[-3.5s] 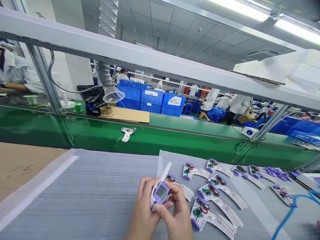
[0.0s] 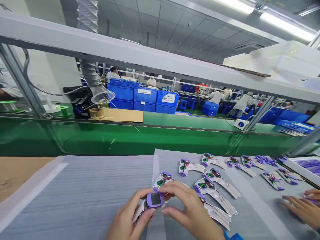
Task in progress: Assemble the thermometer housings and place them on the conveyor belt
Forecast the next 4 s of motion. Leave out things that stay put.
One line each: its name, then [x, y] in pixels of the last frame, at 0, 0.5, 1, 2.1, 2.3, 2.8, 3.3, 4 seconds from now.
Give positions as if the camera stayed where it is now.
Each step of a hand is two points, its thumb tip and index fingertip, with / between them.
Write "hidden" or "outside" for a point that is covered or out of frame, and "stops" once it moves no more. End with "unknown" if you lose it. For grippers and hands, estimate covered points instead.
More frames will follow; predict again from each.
white and purple thermometer housing: [151, 202] [149, 210] [148, 212] [143, 202] [147, 196] [149, 194] [153, 192] [153, 193]
right hand: [161, 215]/[157, 197] [158, 212]/[154, 207] [157, 213]/[151, 203] [154, 209]/[151, 211] [144, 206]/[154, 187] [148, 206]/[155, 184] [150, 205]/[154, 186] [150, 206]/[155, 187]

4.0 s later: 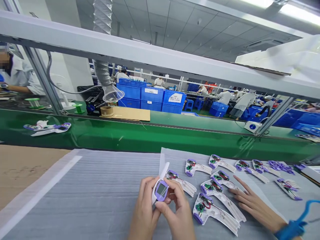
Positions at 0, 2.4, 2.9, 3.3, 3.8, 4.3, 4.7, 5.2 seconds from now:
white and purple thermometer housing: [160, 189] hidden hidden [242, 189] stops
white and purple thermometer housing: [56, 129] [91, 133] [124, 153] [130, 165] [147, 196] [150, 194] [151, 196] [155, 199]
left hand: [163, 195]/[162, 180] [97, 138]/[96, 136] [131, 146]/[131, 149] unknown

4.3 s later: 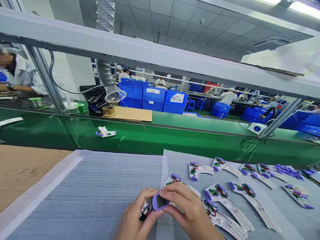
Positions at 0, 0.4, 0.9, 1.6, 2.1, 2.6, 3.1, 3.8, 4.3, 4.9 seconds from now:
white and purple thermometer housing: [155, 204] [156, 206] [159, 208] [155, 188] [159, 194] [160, 190] [161, 192] [217, 177] [252, 203] [252, 203]
white and purple thermometer housing: [106, 133] [106, 133] [106, 133] [106, 133] [106, 133] [106, 133] [106, 133] [106, 133] [165, 124] [183, 179]
left hand: [160, 207]/[160, 198] [161, 210]/[162, 200] [163, 214]/[164, 201] [156, 193]/[152, 186] [163, 196]/[157, 179] [165, 197]/[162, 185] [166, 199]/[165, 185] [161, 148]/[163, 144] [165, 131]/[164, 128] [165, 161]/[166, 166]
right hand: [164, 207]/[159, 196] [166, 209]/[161, 197] [166, 197]/[168, 203] [166, 199]/[167, 191] [160, 197]/[166, 180] [159, 202]/[163, 186] [158, 207]/[164, 190] [227, 191]/[228, 185] unknown

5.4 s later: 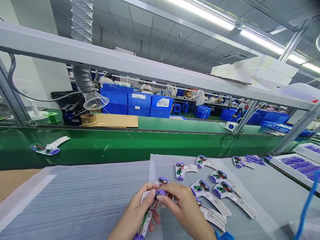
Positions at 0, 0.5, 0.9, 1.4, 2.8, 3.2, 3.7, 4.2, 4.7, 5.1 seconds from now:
white and purple thermometer housing: [151, 207] [150, 201] [152, 200] [152, 200] [149, 203] [152, 204] [154, 206] [149, 196] [149, 197] [148, 192]
left hand: [159, 189]/[160, 191] [157, 209]/[156, 198] [159, 211]/[158, 200] [159, 213]/[157, 201] [155, 213]/[157, 202] [157, 213]/[158, 200] [157, 216]/[159, 202] [153, 204]/[151, 195] [155, 203]/[154, 195] [151, 198]/[150, 187]
right hand: [158, 199]/[155, 196] [160, 208]/[155, 197] [163, 208]/[157, 201] [162, 209]/[156, 199] [158, 194]/[157, 199] [160, 195]/[160, 199] [161, 195]/[161, 201] [162, 193]/[161, 196] [162, 195]/[160, 203] [152, 201]/[157, 186]

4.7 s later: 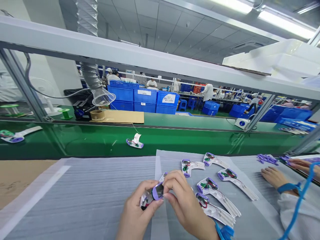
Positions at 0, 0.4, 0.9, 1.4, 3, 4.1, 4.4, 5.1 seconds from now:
white and purple thermometer housing: [155, 193] [156, 186] [157, 187] [158, 187] [232, 186] [238, 194] stops
white and purple thermometer housing: [135, 142] [135, 142] [135, 142] [135, 142] [173, 133] [160, 193] [157, 186] [158, 187]
left hand: [160, 197]/[160, 189] [157, 192]/[156, 182] [161, 196]/[154, 181] [163, 194]/[161, 184] [179, 138]/[178, 135] [165, 181]/[166, 183] [164, 193]/[162, 186] [163, 196]/[166, 185]
right hand: [167, 190]/[166, 198] [157, 194]/[162, 181] [160, 197]/[161, 183] [160, 199]/[159, 186] [236, 186]/[236, 179] [165, 187]/[161, 188] [167, 191]/[159, 184] [165, 182]/[164, 186]

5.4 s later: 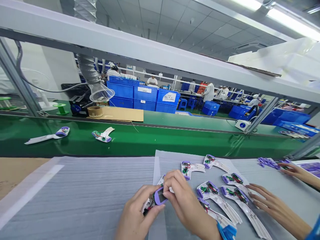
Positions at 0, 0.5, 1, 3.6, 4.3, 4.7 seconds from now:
white and purple thermometer housing: [157, 197] [156, 188] [155, 191] [249, 179] [265, 195] [265, 195]
white and purple thermometer housing: [103, 135] [103, 135] [103, 135] [153, 132] [163, 199] [161, 201]
left hand: [162, 203]/[163, 192] [159, 192]/[159, 182] [165, 194]/[157, 182] [159, 132]/[154, 132] [168, 189]/[169, 187] [164, 203]/[163, 195]
right hand: [168, 190]/[165, 197] [157, 193]/[162, 181] [160, 199]/[160, 184] [247, 173]/[251, 175] [171, 197]/[166, 196] [172, 202]/[165, 195]

